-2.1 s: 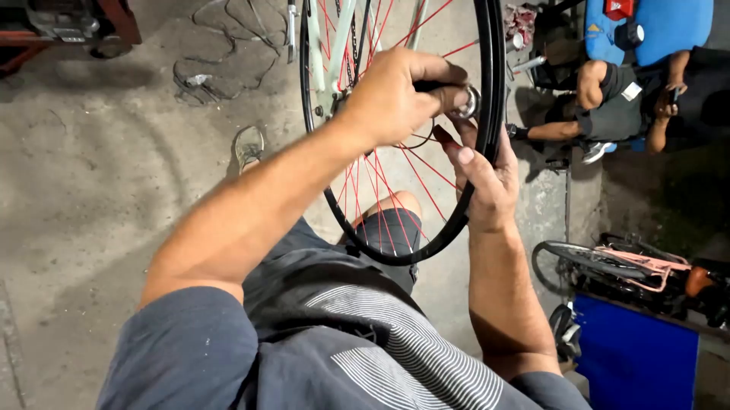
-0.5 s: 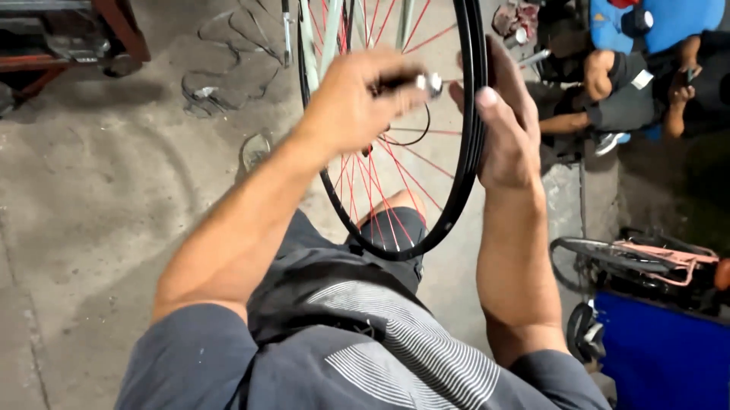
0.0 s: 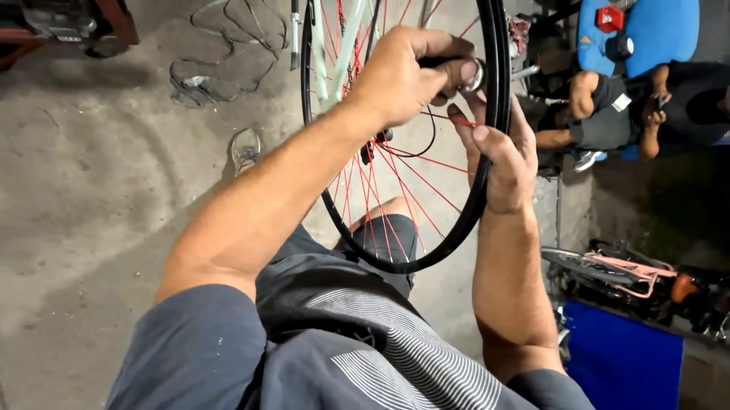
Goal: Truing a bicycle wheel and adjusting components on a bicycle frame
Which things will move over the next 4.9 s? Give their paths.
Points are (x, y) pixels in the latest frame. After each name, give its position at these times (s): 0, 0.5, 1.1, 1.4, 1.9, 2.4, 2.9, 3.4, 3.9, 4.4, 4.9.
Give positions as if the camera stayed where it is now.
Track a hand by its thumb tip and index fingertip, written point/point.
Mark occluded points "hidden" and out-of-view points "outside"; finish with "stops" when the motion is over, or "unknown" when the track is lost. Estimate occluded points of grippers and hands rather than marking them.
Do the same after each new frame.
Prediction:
round silver spoke wrench: (472, 75) (471, 85) (467, 130) (430, 172) (466, 119) (468, 119) (466, 117) (469, 108) (449, 151) (466, 109) (463, 107)
left hand: (477, 69)/(479, 57) (473, 91)/(458, 74) (474, 146)/(456, 136) (443, 187)/(439, 173) (471, 115)/(478, 102) (477, 137)/(462, 107) (455, 129)/(451, 112) (473, 141)/(463, 131) (456, 166)/(450, 153) (471, 106)/(477, 94) (461, 129)/(473, 91)
right hand: (478, 132)/(483, 88) (476, 131)/(507, 85) (479, 166)/(509, 105) (465, 150)/(467, 108) (467, 164)/(476, 123) (469, 158)/(498, 121) (463, 156)/(506, 115) (458, 160)/(501, 97) (456, 196)/(472, 135) (466, 164)/(475, 100) (462, 162)/(478, 108)

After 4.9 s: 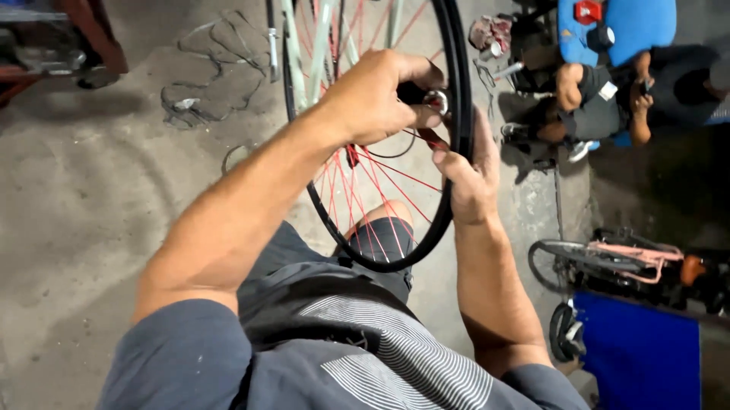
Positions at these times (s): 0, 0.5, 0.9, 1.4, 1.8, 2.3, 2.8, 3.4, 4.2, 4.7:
round silver spoke wrench: (436, 102) (443, 101) (436, 151) (422, 138) (440, 113) (437, 110) (439, 113) (428, 128) (437, 105) (435, 108)
left hand: (436, 124)/(444, 87) (444, 112)/(438, 104) (436, 165)/(426, 156) (420, 136)/(424, 126) (442, 108)/(453, 97) (443, 122)/(432, 100) (436, 127)/(434, 113) (436, 139)/(418, 131) (441, 103)/(442, 79) (414, 111)/(420, 95)
right hand: (439, 154)/(451, 103) (437, 144)/(473, 88) (449, 120)/(458, 65) (442, 157)/(446, 108) (444, 165)/(452, 115) (442, 158)/(469, 106) (435, 153)/(467, 107) (428, 174)/(448, 119) (443, 134)/(442, 113) (442, 133)/(466, 101)

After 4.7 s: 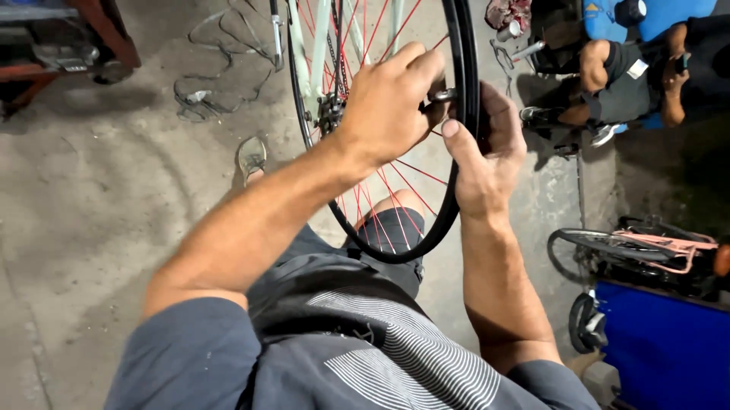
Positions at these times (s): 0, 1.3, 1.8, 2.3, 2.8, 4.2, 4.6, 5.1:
round silver spoke wrench: (443, 96) (433, 68) (439, 81) (439, 98) (425, 150) (431, 78) (408, 110) (416, 123)
black bicycle wheel with red spokes: (383, 108) (384, 104) (386, 101) (405, 94) (389, 103) (391, 88) (417, 75) (418, 108)
left hand: (421, 99)/(426, 82) (440, 63)/(446, 55) (441, 102)/(448, 68) (445, 107)/(430, 104) (424, 165)/(421, 148) (447, 85)/(425, 75) (408, 115)/(412, 97) (435, 118)/(429, 108)
right hand: (449, 122)/(476, 86) (443, 115)/(448, 71) (435, 136)/(456, 84) (432, 147)/(475, 92) (450, 114)/(468, 57) (432, 136)/(473, 80) (422, 147)/(456, 75) (430, 174)/(453, 98)

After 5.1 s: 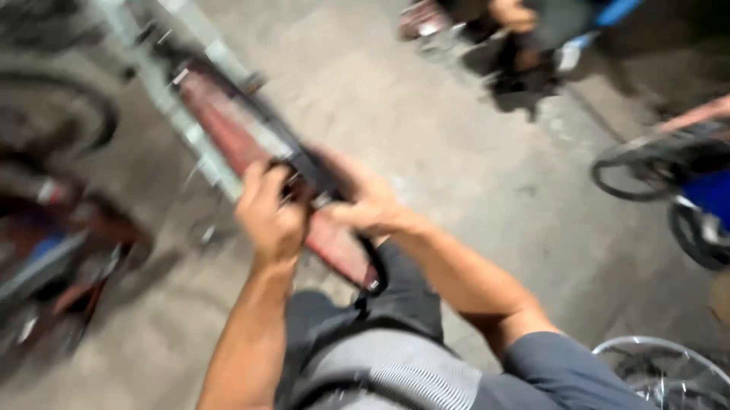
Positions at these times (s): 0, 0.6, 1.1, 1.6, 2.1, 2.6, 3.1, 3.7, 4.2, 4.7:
round silver spoke wrench: (292, 186) (274, 147) (277, 129) (291, 151) (289, 170) (267, 153) (292, 144) (282, 157) (288, 169) (299, 180)
black bicycle wheel with red spokes: (279, 177) (255, 180) (247, 179) (262, 171) (258, 172) (247, 185) (256, 179) (260, 161) (264, 160) (268, 170)
left hand: (307, 172)/(292, 170) (268, 148)/(263, 131) (284, 136)/(274, 113) (301, 159)/(282, 156) (301, 167)/(288, 173) (258, 157)/(257, 142) (292, 142)/(285, 128) (299, 156)/(274, 150) (284, 185)/(283, 169) (293, 200)/(289, 190)
right hand: (319, 217)/(308, 151) (332, 230)/(319, 183) (319, 197)/(316, 148) (314, 181)/(320, 134) (303, 205)/(302, 142) (286, 175)/(273, 141) (307, 182)/(298, 144) (298, 182)/(313, 131) (301, 196)/(304, 139) (319, 208)/(310, 156)

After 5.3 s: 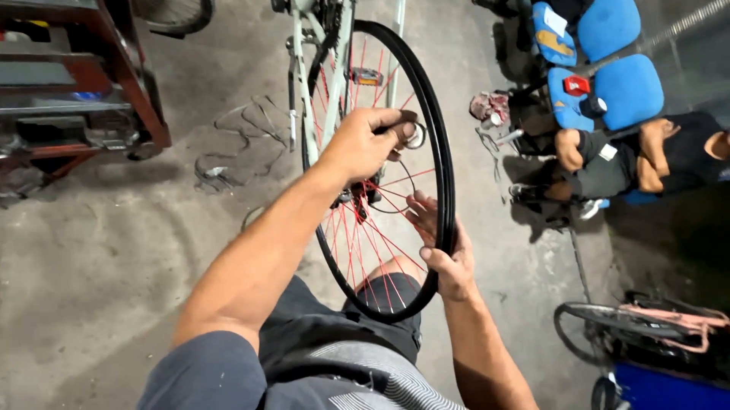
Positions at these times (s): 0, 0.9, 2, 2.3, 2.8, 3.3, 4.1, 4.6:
round silver spoke wrench: (413, 134) (422, 187) (405, 232) (419, 184) (412, 178) (406, 170) (402, 178) (403, 181)
black bicycle wheel with red spokes: (379, 171) (391, 168) (386, 175) (380, 173) (376, 179) (402, 178) (396, 176) (389, 175)
left hand: (413, 128)/(414, 120) (428, 199)/(421, 180) (413, 244)/(405, 232) (414, 185)/(416, 172) (410, 189)/(411, 169) (406, 174)/(402, 164) (394, 187)/(401, 171) (410, 188)/(398, 177)
right hand: (418, 252)/(427, 198) (420, 220)/(445, 183) (418, 197)/(427, 154) (422, 220)/(425, 177) (408, 225)/(421, 190) (424, 210)/(440, 173) (415, 216)/(433, 161) (412, 238)/(424, 190)

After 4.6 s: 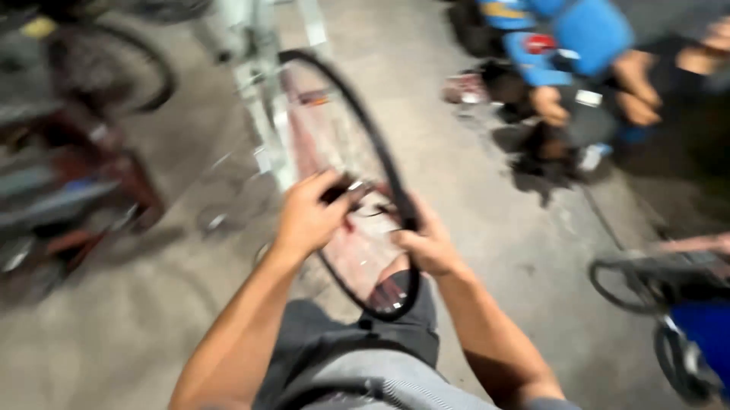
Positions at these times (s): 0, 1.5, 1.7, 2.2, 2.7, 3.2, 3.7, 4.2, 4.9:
round silver spoke wrench: (357, 187) (369, 157) (375, 173) (377, 188) (367, 197) (385, 210) (366, 160) stops
black bicycle wheel with red spokes: (348, 184) (330, 181) (335, 179) (342, 173) (346, 176) (334, 178) (331, 179) (330, 181) (323, 180)
left hand: (365, 191)/(352, 184) (375, 161)/(369, 136) (385, 185)/(381, 161) (380, 194)/(373, 186) (368, 204)/(375, 188) (401, 215)/(388, 212) (361, 159)/(361, 143) (369, 158)/(372, 141) (379, 164)/(364, 150)
right hand: (385, 237)/(386, 189) (397, 235)/(401, 186) (383, 213)/(399, 171) (384, 227)/(410, 182) (380, 225)/(396, 169) (392, 209)/(386, 190) (377, 191)/(375, 149) (390, 206)/(388, 157) (375, 198)/(378, 146)

